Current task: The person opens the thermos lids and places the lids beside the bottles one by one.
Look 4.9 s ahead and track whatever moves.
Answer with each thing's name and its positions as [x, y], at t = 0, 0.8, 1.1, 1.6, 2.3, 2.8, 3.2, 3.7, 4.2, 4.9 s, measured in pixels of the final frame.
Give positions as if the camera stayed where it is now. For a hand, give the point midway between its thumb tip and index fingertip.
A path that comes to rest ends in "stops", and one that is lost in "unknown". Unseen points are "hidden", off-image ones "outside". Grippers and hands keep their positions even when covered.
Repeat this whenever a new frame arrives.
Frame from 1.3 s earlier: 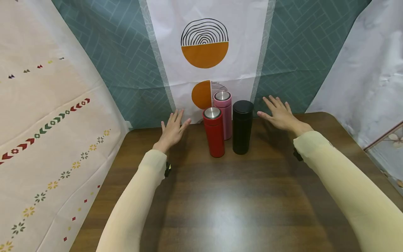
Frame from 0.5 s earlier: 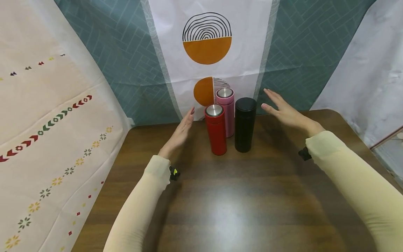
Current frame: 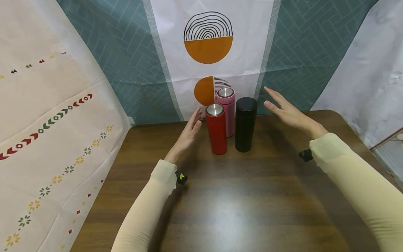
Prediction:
red thermos body: [217, 136] [217, 136] [217, 136] [217, 135] [217, 135] [216, 135] [218, 136] [225, 138] [227, 139] [232, 143]
red thermos lid with steel top: [215, 113] [215, 113] [215, 113] [214, 112] [214, 112] [213, 112] [215, 112] [223, 112] [226, 114] [231, 118]
left hand: [199, 114] [208, 119] [210, 119] [213, 120] [214, 122] [214, 121] [217, 122] [224, 124] [227, 126] [231, 128]
right hand: [264, 95] [262, 93] [259, 92] [252, 91] [242, 93] unknown

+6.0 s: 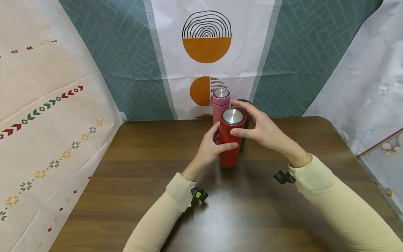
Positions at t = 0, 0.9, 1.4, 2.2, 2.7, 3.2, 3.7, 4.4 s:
left hand: [231, 131] [232, 132] [231, 133] [233, 136] [234, 138] [231, 130] stops

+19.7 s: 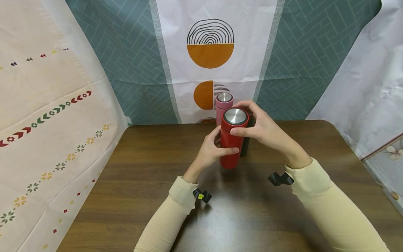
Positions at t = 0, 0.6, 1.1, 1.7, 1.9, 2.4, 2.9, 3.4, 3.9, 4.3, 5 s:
red thermos lid with steel top: [236, 120] [235, 119] [236, 120] [235, 120] [235, 120] [237, 121] [236, 121] [234, 118] [237, 121] [242, 114] [252, 109]
right hand: [231, 118] [231, 119] [230, 120] [229, 120] [229, 121] [231, 123] [230, 121] [230, 120] [233, 123] [237, 116] [246, 107]

